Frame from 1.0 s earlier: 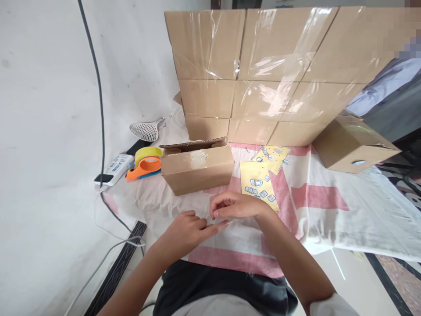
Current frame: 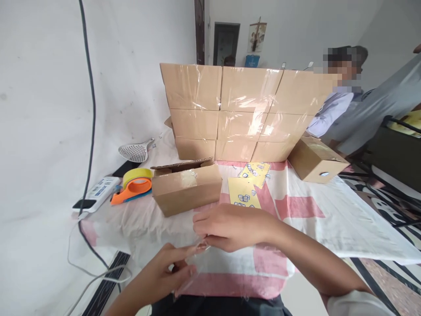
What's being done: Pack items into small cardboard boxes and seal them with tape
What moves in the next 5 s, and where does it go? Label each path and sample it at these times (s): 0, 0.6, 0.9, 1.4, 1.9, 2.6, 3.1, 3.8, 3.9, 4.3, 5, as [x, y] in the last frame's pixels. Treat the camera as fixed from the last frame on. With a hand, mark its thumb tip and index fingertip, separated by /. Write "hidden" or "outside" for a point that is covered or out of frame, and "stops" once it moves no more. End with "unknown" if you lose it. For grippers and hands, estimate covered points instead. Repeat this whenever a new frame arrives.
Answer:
strip of clear tape: [199, 250] [175, 242] [160, 228] [158, 223] [169, 203] [181, 206] [166, 216] [192, 220] [192, 219] [190, 210] [185, 169]
left hand: [193, 262]/[209, 246] [164, 254]/[174, 239] [154, 240]/[160, 227] [163, 233]/[160, 214] [187, 217]/[161, 188] [195, 217]/[175, 196] [179, 222]/[157, 208] [193, 230]/[194, 211] [191, 229]/[194, 213] [171, 227]/[170, 224] [179, 176]/[176, 163]
right hand: [208, 239]/[218, 242] [222, 215]/[221, 221] [213, 195]/[220, 203] [193, 210]/[191, 215] [191, 221]/[190, 228] [199, 215]/[201, 222] [208, 212]/[212, 219] [187, 212]/[197, 221] [191, 210]/[199, 221] [206, 192]/[212, 205] [187, 154]/[192, 153]

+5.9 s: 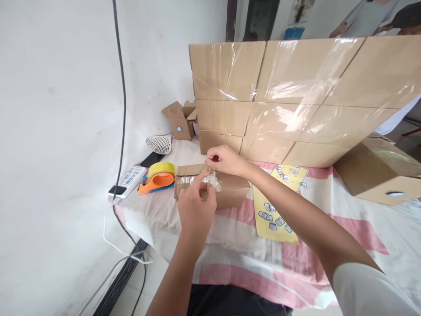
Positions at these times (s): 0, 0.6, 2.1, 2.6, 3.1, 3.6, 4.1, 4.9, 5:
small cardboard box with taped flaps: [214, 185] [214, 186] [211, 186] [211, 188] [211, 186] [211, 186] [210, 184] [206, 188] [206, 190]
small blue and white sticker: hidden hidden hidden hidden hidden [299, 177] [240, 182] [237, 182] hidden
left hand: [208, 186]/[210, 176] [205, 178]/[205, 176] [209, 198]/[217, 190] [209, 200]/[216, 194] [208, 200]/[215, 197] [207, 199]/[213, 197] [203, 194]/[209, 192] [199, 202]/[205, 193] [200, 203]/[206, 195]

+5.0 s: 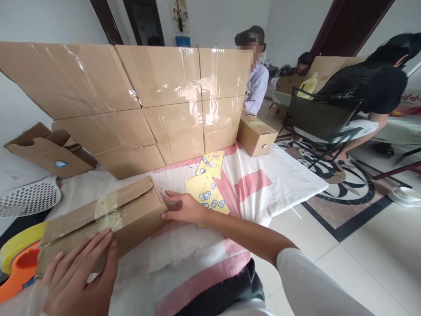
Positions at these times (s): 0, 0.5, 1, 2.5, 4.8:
small cardboard box with taped flaps: [105, 228] [121, 226] [298, 172] [261, 138] [256, 133]
open empty cardboard box: [54, 153] [54, 153] [54, 153] [54, 153] [153, 187]
left hand: [114, 244]/[110, 233] [118, 232]/[117, 223] [181, 207]/[183, 197] [183, 203]/[187, 197] [106, 219]/[99, 198]
right hand: [159, 223]/[159, 199] [164, 233]/[165, 172] [287, 189]/[341, 173] [254, 154]/[277, 140] [236, 161]/[235, 161]

